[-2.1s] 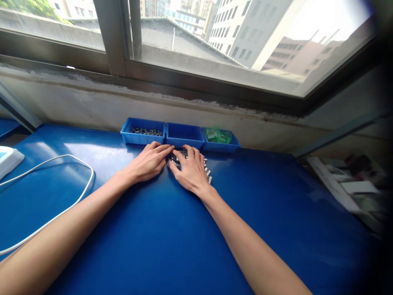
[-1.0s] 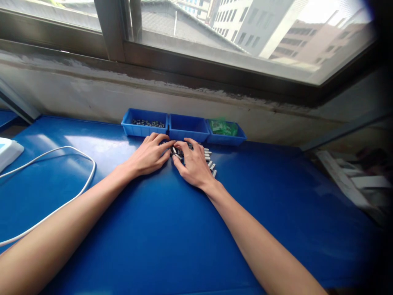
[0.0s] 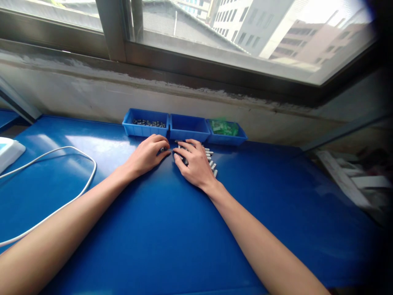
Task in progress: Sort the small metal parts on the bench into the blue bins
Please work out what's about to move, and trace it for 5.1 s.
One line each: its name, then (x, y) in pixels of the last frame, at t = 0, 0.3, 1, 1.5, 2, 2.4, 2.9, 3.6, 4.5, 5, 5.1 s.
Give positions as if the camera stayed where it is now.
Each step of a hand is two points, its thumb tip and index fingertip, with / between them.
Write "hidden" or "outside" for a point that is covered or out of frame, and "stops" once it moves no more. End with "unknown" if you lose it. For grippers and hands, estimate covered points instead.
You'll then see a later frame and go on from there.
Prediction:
small metal nut: (168, 150) (172, 142) (162, 126) hidden hidden hidden hidden hidden hidden hidden hidden
small metal nut: hidden hidden (174, 155) (170, 156) (170, 152) (169, 142) (153, 124) hidden hidden hidden hidden
left hand: (170, 150)/(170, 150) (172, 143)/(170, 140) (165, 132)/(161, 126) (171, 149)/(174, 146) (171, 154)/(173, 154) (169, 143)/(169, 142) (157, 125)/(153, 124) (168, 144)/(172, 139) (174, 155)/(176, 154) (172, 146)/(174, 143) (173, 147)/(174, 143)

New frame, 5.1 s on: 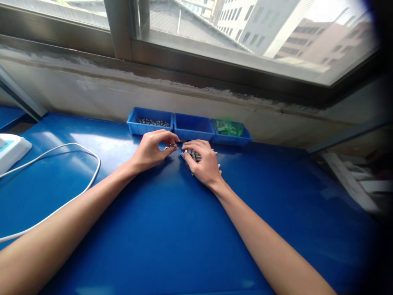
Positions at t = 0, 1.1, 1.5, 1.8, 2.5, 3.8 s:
small metal nut: (166, 148) (166, 149) (173, 144) (174, 143) (161, 122) hidden
left hand: (178, 147)/(179, 143) (169, 152)/(170, 148) (177, 145)/(173, 143) (178, 147)/(174, 141) (161, 122)/(158, 111) (176, 141)/(170, 142)

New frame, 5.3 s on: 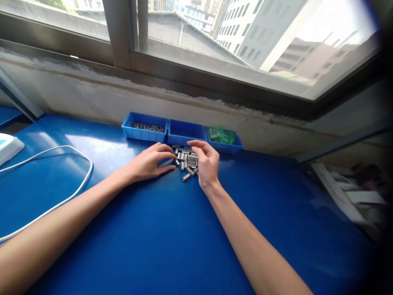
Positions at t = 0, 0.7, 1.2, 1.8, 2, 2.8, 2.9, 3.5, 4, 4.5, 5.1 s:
silver metal cylinder: (177, 162) (176, 152) (175, 147) (188, 140) (191, 135) stops
silver metal cylinder: hidden hidden hidden hidden hidden (185, 170) (184, 169) (180, 165) (177, 152) (178, 155) (193, 137)
left hand: (175, 167)/(178, 159) (176, 156)/(176, 148) (176, 148)/(168, 146) (178, 154)/(175, 149) (181, 163)/(183, 154) (182, 181)/(190, 176) (182, 181)/(188, 177) (180, 170)/(183, 163) (179, 157)/(174, 145) (180, 159)/(173, 139) (181, 175)/(188, 170)
right hand: (194, 146)/(190, 144) (184, 154)/(178, 152) (176, 153)/(173, 149) (188, 141)/(189, 140) (198, 135)/(197, 130) (201, 176)/(194, 158) (199, 175)/(195, 159) (204, 173)/(205, 162) (188, 163)/(185, 153) (180, 155)/(175, 152) (198, 130)/(195, 127)

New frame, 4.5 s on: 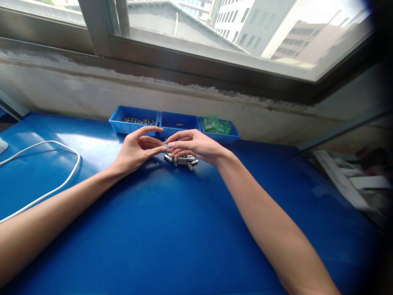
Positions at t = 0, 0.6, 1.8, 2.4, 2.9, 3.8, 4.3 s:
silver metal cylinder: (167, 147) (184, 128) hidden hidden hidden hidden hidden
silver metal cylinder: hidden (175, 164) (166, 143) (164, 147) (164, 149) (185, 129) hidden
silver metal cylinder: hidden hidden (165, 161) (165, 161) (165, 161) (164, 161) (162, 148)
left hand: (168, 150)/(163, 131) (172, 168)/(180, 163) (166, 144)/(158, 135) (167, 144)/(154, 139) (168, 147)/(153, 141) (168, 162)/(170, 158) (166, 149)/(167, 135)
right hand: (168, 146)/(165, 144) (189, 119)/(186, 117) (171, 144)/(169, 144) (163, 154)/(161, 147) (160, 155)/(162, 151) (184, 124)/(183, 127) (175, 132)/(175, 133)

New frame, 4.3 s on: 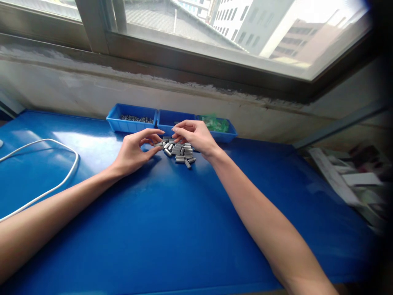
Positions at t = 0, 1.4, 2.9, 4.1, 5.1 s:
silver metal cylinder: (159, 145) (173, 119) hidden hidden hidden
silver metal cylinder: hidden (163, 142) (172, 125) hidden hidden
silver metal cylinder: hidden hidden (156, 148) (161, 140) (176, 123)
left hand: (164, 147)/(165, 133) (163, 145)/(164, 141) (162, 149)/(162, 148) (162, 141)/(152, 125) (169, 158)/(168, 157)
right hand: (173, 130)/(173, 131) (177, 126)/(173, 119) (173, 131)/(171, 129) (172, 147)/(161, 138) (181, 132)/(175, 122)

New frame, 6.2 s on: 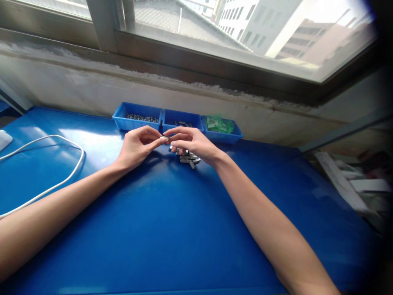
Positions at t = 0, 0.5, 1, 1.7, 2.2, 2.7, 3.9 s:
silver metal cylinder: (167, 140) (184, 120) hidden hidden hidden hidden hidden
silver metal cylinder: (201, 150) (201, 150) (202, 149) (191, 138) (191, 133) (195, 124) hidden
left hand: (170, 140)/(162, 139) (175, 154)/(177, 142) (175, 163)/(181, 153) (175, 159)/(181, 146) (175, 159)/(181, 147) (175, 159)/(181, 148) (175, 167)/(187, 163)
right hand: (172, 145)/(164, 137) (188, 127)/(183, 117) (206, 147)/(203, 142) (193, 145)/(191, 138) (193, 138)/(198, 135) (194, 124)/(196, 127) (201, 163)/(196, 154)

